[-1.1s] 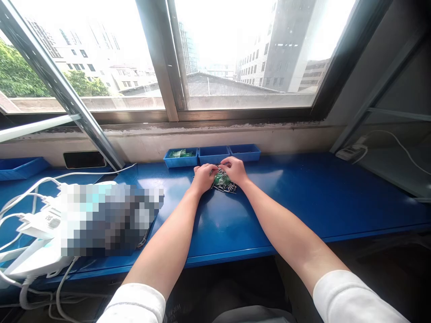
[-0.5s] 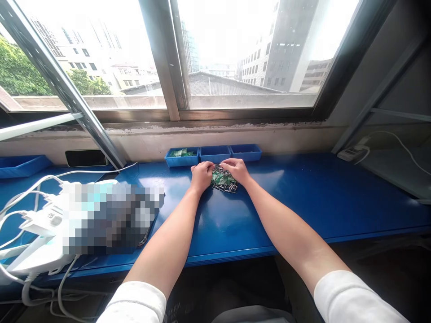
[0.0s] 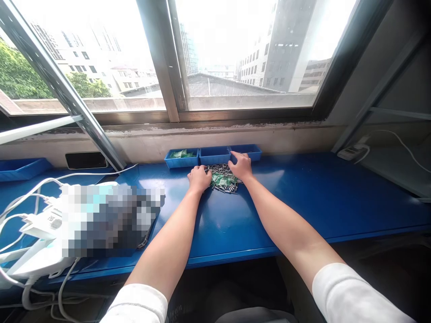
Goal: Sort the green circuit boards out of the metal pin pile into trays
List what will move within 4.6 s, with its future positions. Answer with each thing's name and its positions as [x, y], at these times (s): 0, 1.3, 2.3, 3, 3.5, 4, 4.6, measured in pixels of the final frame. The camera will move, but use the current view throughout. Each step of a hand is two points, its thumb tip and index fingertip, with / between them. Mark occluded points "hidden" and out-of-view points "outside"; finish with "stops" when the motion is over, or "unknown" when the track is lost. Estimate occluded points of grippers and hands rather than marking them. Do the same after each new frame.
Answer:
left hand: [209, 170]/[207, 168] [212, 172]/[211, 169] [213, 172]/[211, 169] [213, 172]/[211, 169] [219, 170]/[222, 164] [219, 170]/[222, 169] [215, 169]/[217, 169]
right hand: [231, 161]/[231, 152] [224, 171]/[222, 168] [223, 172]/[223, 171] [223, 172]/[223, 175] [221, 166]/[220, 170] [218, 166]/[221, 167] [221, 161]/[221, 169]

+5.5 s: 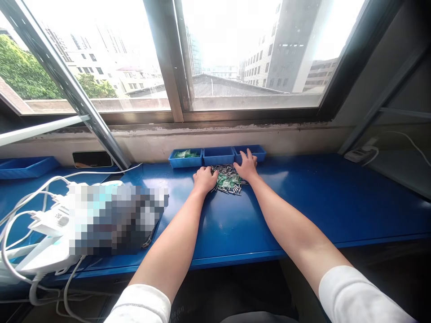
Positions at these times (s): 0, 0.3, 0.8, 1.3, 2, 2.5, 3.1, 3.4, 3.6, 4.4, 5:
small metal pin: hidden hidden hidden hidden [226, 169] [224, 165] [221, 166] [232, 157] hidden hidden hidden
left hand: [217, 171]/[213, 170] [217, 172]/[213, 169] [218, 173]/[216, 170] [219, 173]/[216, 171] [220, 172]/[217, 166] [220, 168]/[223, 169] [219, 168]/[221, 169] [215, 167]/[212, 163] [213, 167]/[211, 164] [216, 171]/[215, 170] [218, 171]/[216, 170]
right hand: [235, 163]/[240, 153] [226, 171]/[228, 167] [224, 173]/[224, 173] [225, 173]/[226, 175] [226, 169]/[226, 171] [226, 161]/[227, 171] [226, 162]/[224, 166] [235, 157]/[232, 157] [239, 160]/[239, 152] [225, 172]/[225, 171] [223, 173]/[222, 175]

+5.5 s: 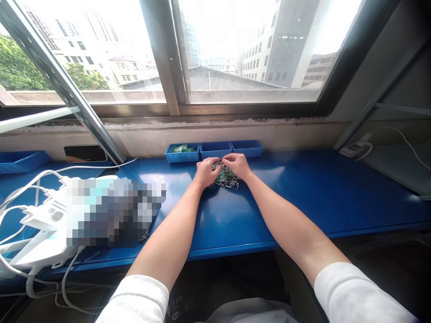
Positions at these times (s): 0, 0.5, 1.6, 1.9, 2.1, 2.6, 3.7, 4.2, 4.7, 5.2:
small metal pin: hidden hidden hidden hidden hidden hidden [220, 159] [222, 151] hidden hidden
left hand: [220, 165]/[221, 160] [218, 163]/[220, 162] [210, 164]/[211, 162] [213, 166]/[213, 164] [215, 167]/[214, 165] [215, 167]/[215, 165] [213, 159]/[215, 164] [211, 157]/[212, 157] [212, 161]/[211, 164] [215, 166]/[213, 163]
right hand: [222, 161]/[222, 160] [220, 160]/[221, 159] [221, 158]/[224, 147] [220, 166]/[223, 163] [219, 168]/[222, 167] [219, 165]/[221, 168] [221, 155]/[224, 164] [225, 153]/[225, 152] [229, 158]/[237, 147] [217, 170]/[221, 168]

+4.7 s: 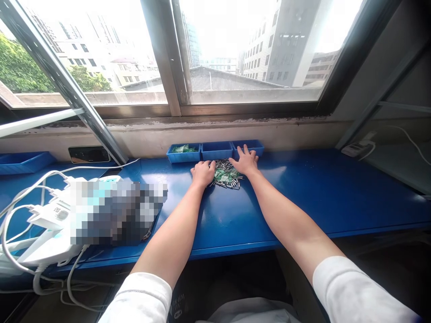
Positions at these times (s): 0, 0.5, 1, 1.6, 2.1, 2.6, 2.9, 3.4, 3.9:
small metal pin: hidden hidden hidden hidden [220, 168] [218, 162] [219, 161] [225, 154] hidden
left hand: [213, 161]/[213, 164] [217, 166]/[214, 163] [217, 167]/[217, 164] [217, 168]/[219, 165] [220, 170]/[219, 170] [216, 163]/[217, 165] [215, 160]/[216, 164] [211, 159]/[213, 160] [210, 165]/[210, 165]
right hand: [231, 158]/[239, 147] [219, 170]/[222, 168] [220, 170]/[222, 169] [221, 171]/[221, 169] [222, 169]/[221, 170] [221, 165]/[220, 166] [221, 161]/[220, 162] [227, 156]/[227, 154] [238, 158]/[241, 146]

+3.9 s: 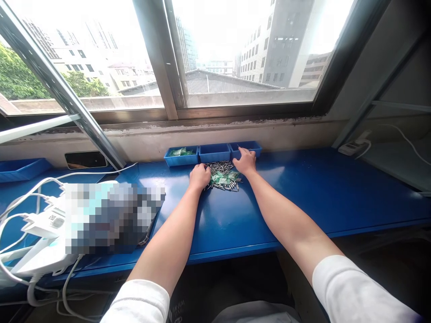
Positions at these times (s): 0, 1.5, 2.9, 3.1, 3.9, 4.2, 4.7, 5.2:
left hand: [208, 167]/[207, 168] [217, 168]/[219, 163] [210, 168]/[209, 165] [210, 168]/[210, 166] [216, 169]/[215, 167] [216, 167]/[215, 162] [218, 166]/[220, 164] [213, 164]/[217, 165]
right hand: [236, 159]/[239, 148] [220, 164]/[219, 169] [222, 164]/[225, 151] [221, 164]/[225, 151] [219, 170]/[220, 171] [221, 163]/[221, 166] [219, 156]/[224, 168] [218, 158]/[219, 165]

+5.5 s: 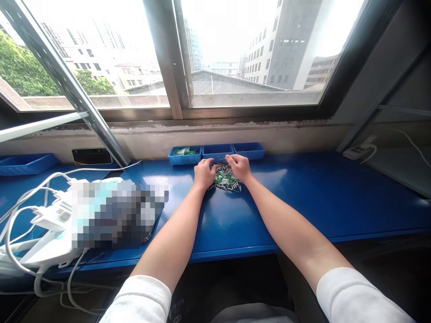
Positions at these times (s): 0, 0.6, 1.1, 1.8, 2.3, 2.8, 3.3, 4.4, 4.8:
left hand: [216, 165]/[215, 160] [216, 165]/[214, 167] [215, 165]/[213, 167] [216, 169]/[217, 169] [212, 167]/[213, 163] [216, 165]/[218, 160] [221, 167]/[225, 164] [211, 167]/[206, 162] [212, 168]/[206, 164]
right hand: [227, 156]/[225, 161] [233, 159]/[238, 150] [228, 163]/[229, 156] [221, 172]/[220, 169] [218, 172]/[218, 174] [220, 165]/[222, 166] [221, 162]/[221, 159] [234, 162]/[236, 151] [231, 162]/[233, 150]

